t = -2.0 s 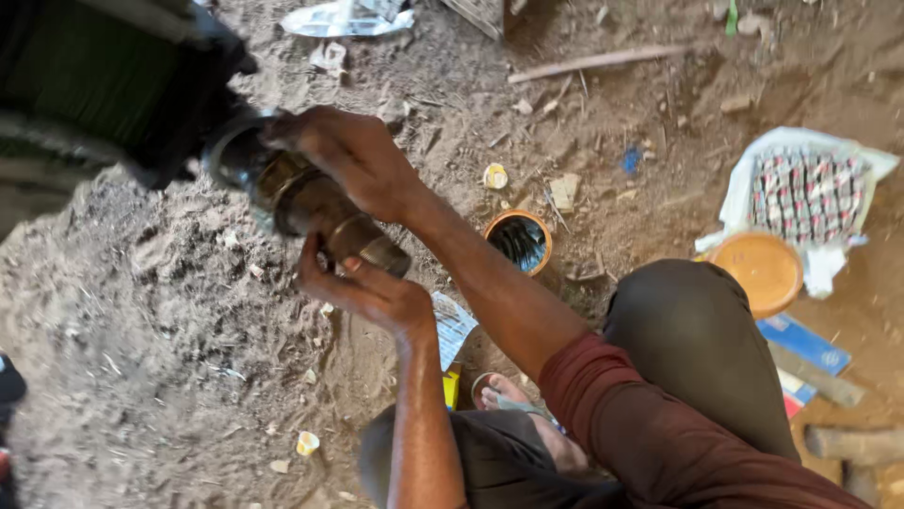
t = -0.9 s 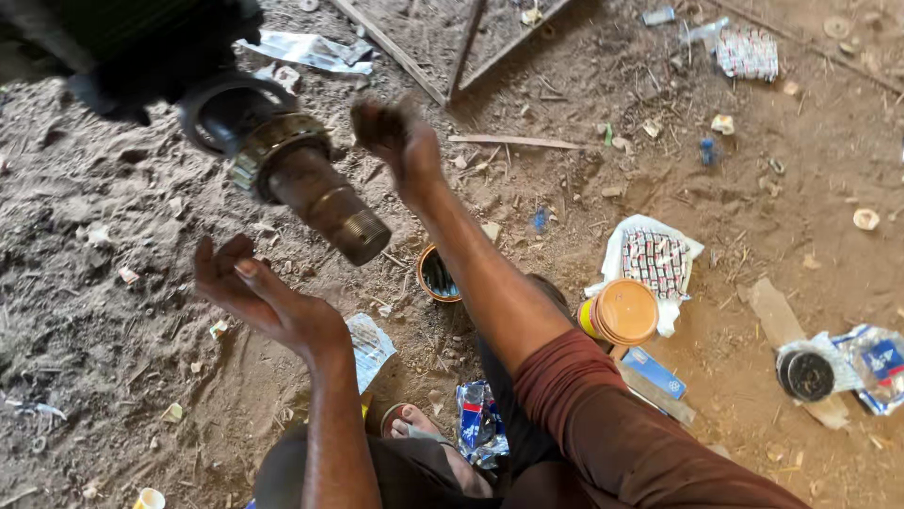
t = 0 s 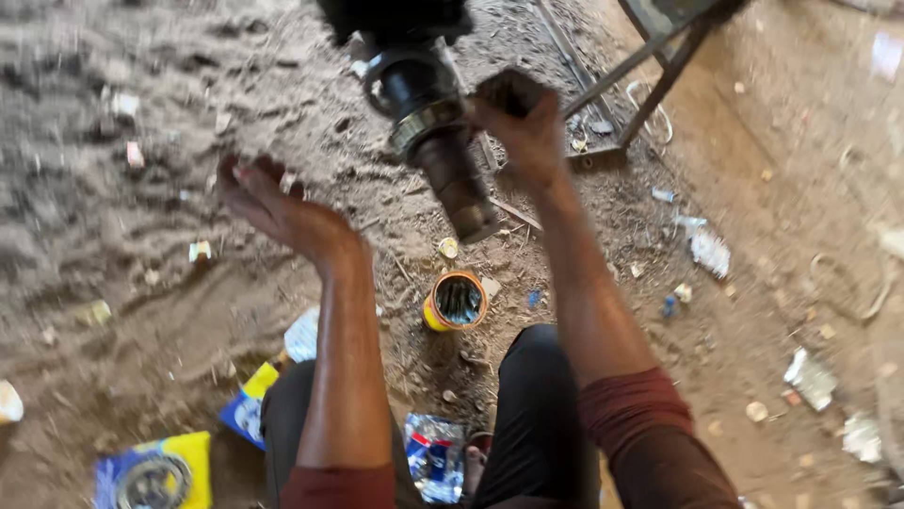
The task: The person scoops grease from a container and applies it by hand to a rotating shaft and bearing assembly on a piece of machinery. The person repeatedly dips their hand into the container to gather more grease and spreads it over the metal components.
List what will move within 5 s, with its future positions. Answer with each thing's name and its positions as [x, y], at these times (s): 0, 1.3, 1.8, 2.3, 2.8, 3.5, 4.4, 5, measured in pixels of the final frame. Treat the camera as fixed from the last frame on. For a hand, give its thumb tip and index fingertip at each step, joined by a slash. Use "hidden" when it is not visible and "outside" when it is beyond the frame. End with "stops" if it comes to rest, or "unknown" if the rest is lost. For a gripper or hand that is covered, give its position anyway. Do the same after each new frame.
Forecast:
tapered roller bearing: [428, 126] [418, 135] [418, 128] [425, 132] [410, 135] [432, 117] [432, 135] [433, 129]
left hand: [238, 174]/[222, 158] [222, 174]/[229, 146] [45, 241]/[68, 207] [155, 198]/[175, 173] [91, 202]/[113, 175] [108, 196]/[133, 165] [60, 230]/[81, 195] [62, 228]/[80, 189]
right hand: [471, 105]/[474, 97] [410, 135]/[402, 96] [419, 114]/[415, 98] [425, 125]/[425, 94] [401, 127]/[392, 76] [383, 154]/[392, 99] [410, 117]/[414, 80] [401, 141]/[423, 112]

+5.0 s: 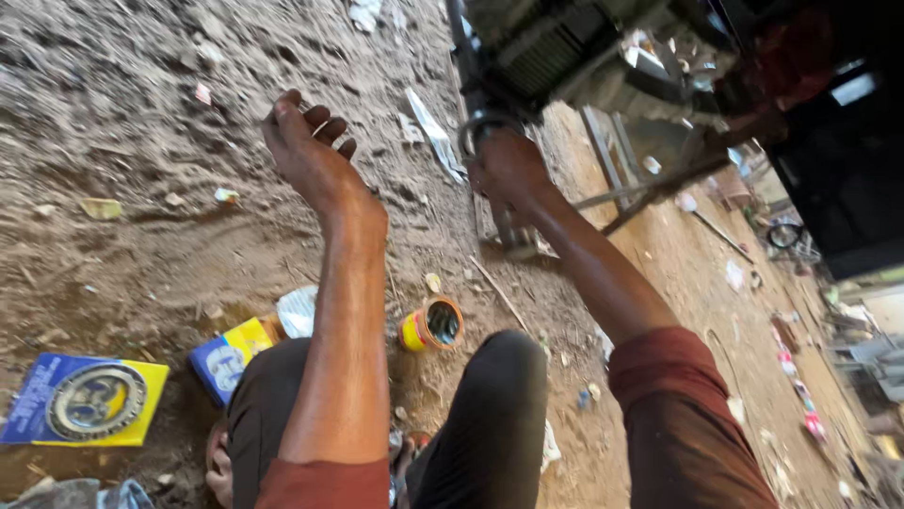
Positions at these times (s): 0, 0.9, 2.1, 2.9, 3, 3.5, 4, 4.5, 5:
tapered roller bearing: [497, 175] [501, 170] [493, 173] [491, 172] [493, 171] [494, 172] [537, 166] [495, 172] [488, 171]
left hand: [281, 114]/[296, 96] [303, 126]/[316, 118] [304, 127]/[314, 126] [313, 128]/[324, 123] [322, 129]/[336, 127] [298, 122]/[310, 118] [346, 138]/[357, 127] [343, 137]/[358, 127] [340, 132]/[358, 123]
right hand: [472, 174]/[491, 162] [420, 183]/[423, 173] [448, 196]/[441, 176] [444, 199]/[441, 170] [450, 196]/[450, 169] [443, 186]/[445, 166] [517, 164]/[495, 160] [509, 109]/[498, 129] [483, 173]/[498, 137]

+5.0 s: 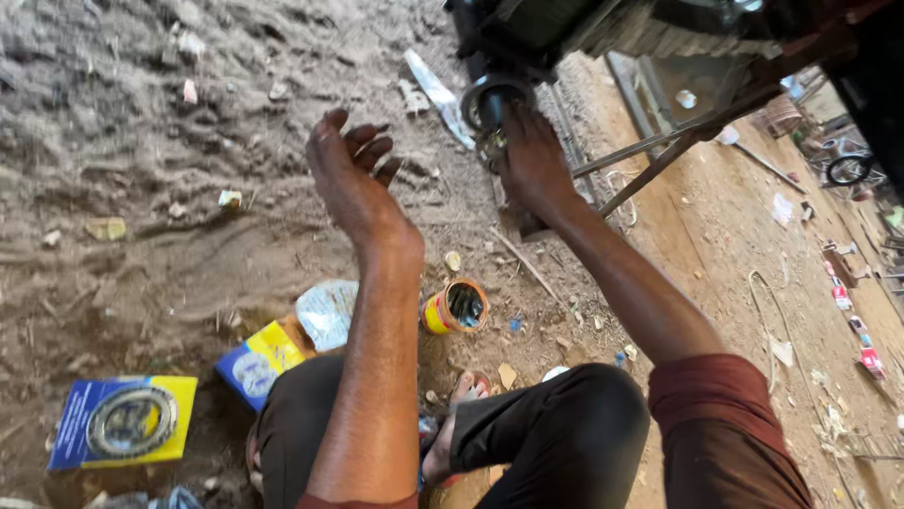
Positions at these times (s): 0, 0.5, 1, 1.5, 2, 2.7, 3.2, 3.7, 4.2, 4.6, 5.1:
tapered roller bearing: [499, 146] [503, 147] [521, 135] [504, 143] [506, 141] [508, 143] [509, 145] [502, 147] [499, 149] [499, 149] [507, 142]
left hand: [321, 129]/[342, 113] [285, 126]/[306, 110] [317, 132]/[334, 113] [251, 118]/[272, 103] [336, 127]/[353, 113] [311, 115]/[332, 103] [312, 117]/[329, 110] [337, 139]/[353, 123] [299, 133]/[317, 119] [298, 141]/[311, 129] [315, 135]/[334, 122]
right hand: [495, 145]/[508, 101] [489, 146]/[497, 136] [498, 168]/[487, 151] [500, 158]/[492, 134] [509, 172]/[527, 111] [476, 174]/[492, 136] [545, 133]/[540, 127] [551, 159]/[517, 147] [472, 169]/[450, 156] [506, 105]/[507, 102] [524, 143]/[538, 102]

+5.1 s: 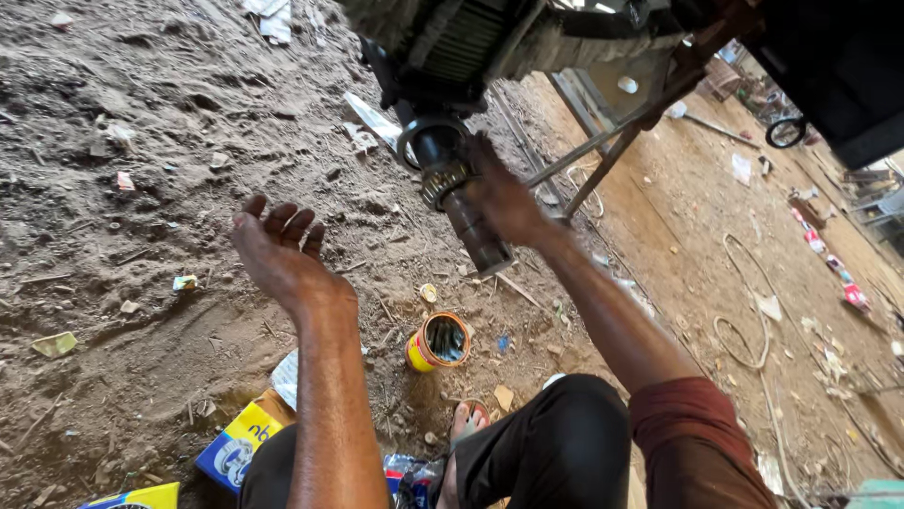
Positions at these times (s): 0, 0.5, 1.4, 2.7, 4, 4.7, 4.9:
left hand: [241, 225]/[261, 205] [255, 220]/[274, 200] [323, 232]/[342, 213] [445, 259]/[444, 260] [422, 245]/[423, 238] [408, 227]/[410, 219] [403, 228]/[407, 220]
right hand: [463, 181]/[470, 137] [459, 164]/[454, 145] [563, 264]/[564, 267] [461, 374]/[451, 360] [522, 224]/[516, 182] [500, 191]/[467, 168] [508, 185]/[484, 164]

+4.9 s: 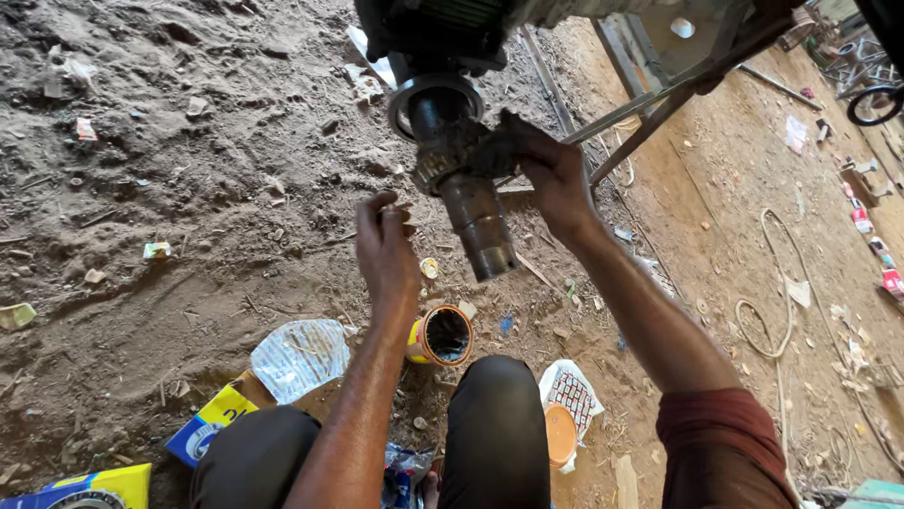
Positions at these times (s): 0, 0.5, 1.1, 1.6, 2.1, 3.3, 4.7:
tapered roller bearing: [451, 157] [449, 157] [458, 158] [450, 159] [457, 148] [460, 163] [527, 185]
left hand: [391, 212]/[398, 200] [364, 198]/[376, 190] [342, 199]/[362, 190] [336, 200]/[358, 188] [286, 196]/[310, 180] [281, 208]/[308, 190] [415, 330]/[415, 319]
right hand: [524, 166]/[495, 138] [487, 250]/[480, 160] [535, 188]/[510, 153] [501, 191]/[485, 146] [427, 220]/[428, 211] [452, 161]/[424, 139] [409, 360]/[430, 324]

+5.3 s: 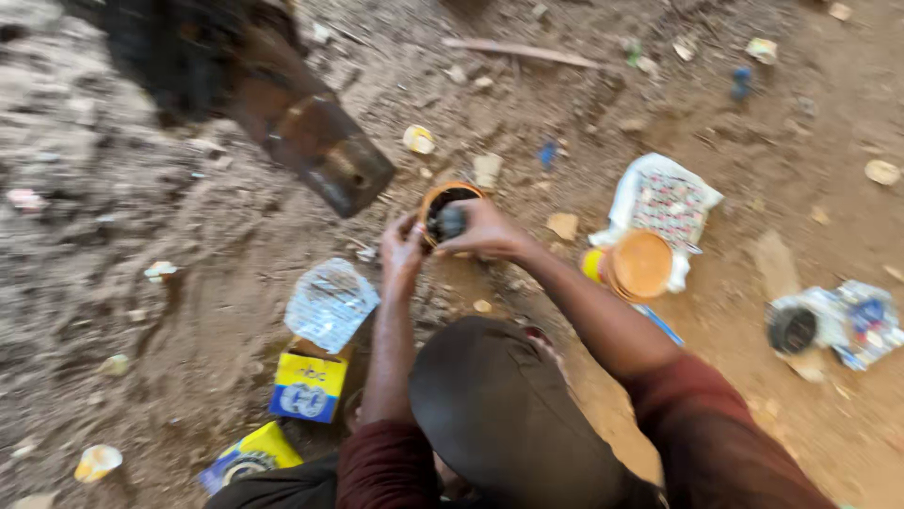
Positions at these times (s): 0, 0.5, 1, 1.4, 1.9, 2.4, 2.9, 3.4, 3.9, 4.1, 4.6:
open yellow and orange grease tub: [451, 216] [337, 241] [209, 224] [216, 229] [229, 218] [250, 208] [261, 232] [296, 222] [294, 226] [294, 232] [279, 256]
tapered roller bearing: [198, 57] [198, 57] [198, 57] [210, 9] [209, 23] [198, 23] [199, 32] [202, 34] [198, 49] [189, 54] [180, 58]
left hand: [423, 219]/[419, 207] [281, 239]/[275, 222] [137, 225]/[128, 209] [155, 242]/[153, 229] [172, 228]/[166, 210] [208, 207]/[197, 197] [206, 237]/[198, 222] [240, 223]/[237, 206] [242, 223]/[237, 207] [237, 226]/[234, 210] [223, 240]/[223, 233]
right hand: [440, 252]/[443, 223] [434, 62]/[425, 44] outside [330, 49]/outside [339, 79]/outside outside [295, 67]/outside [202, 114]/[148, 76] [296, 87]/[275, 31] [295, 112]/[281, 65] [353, 123]/[317, 85]

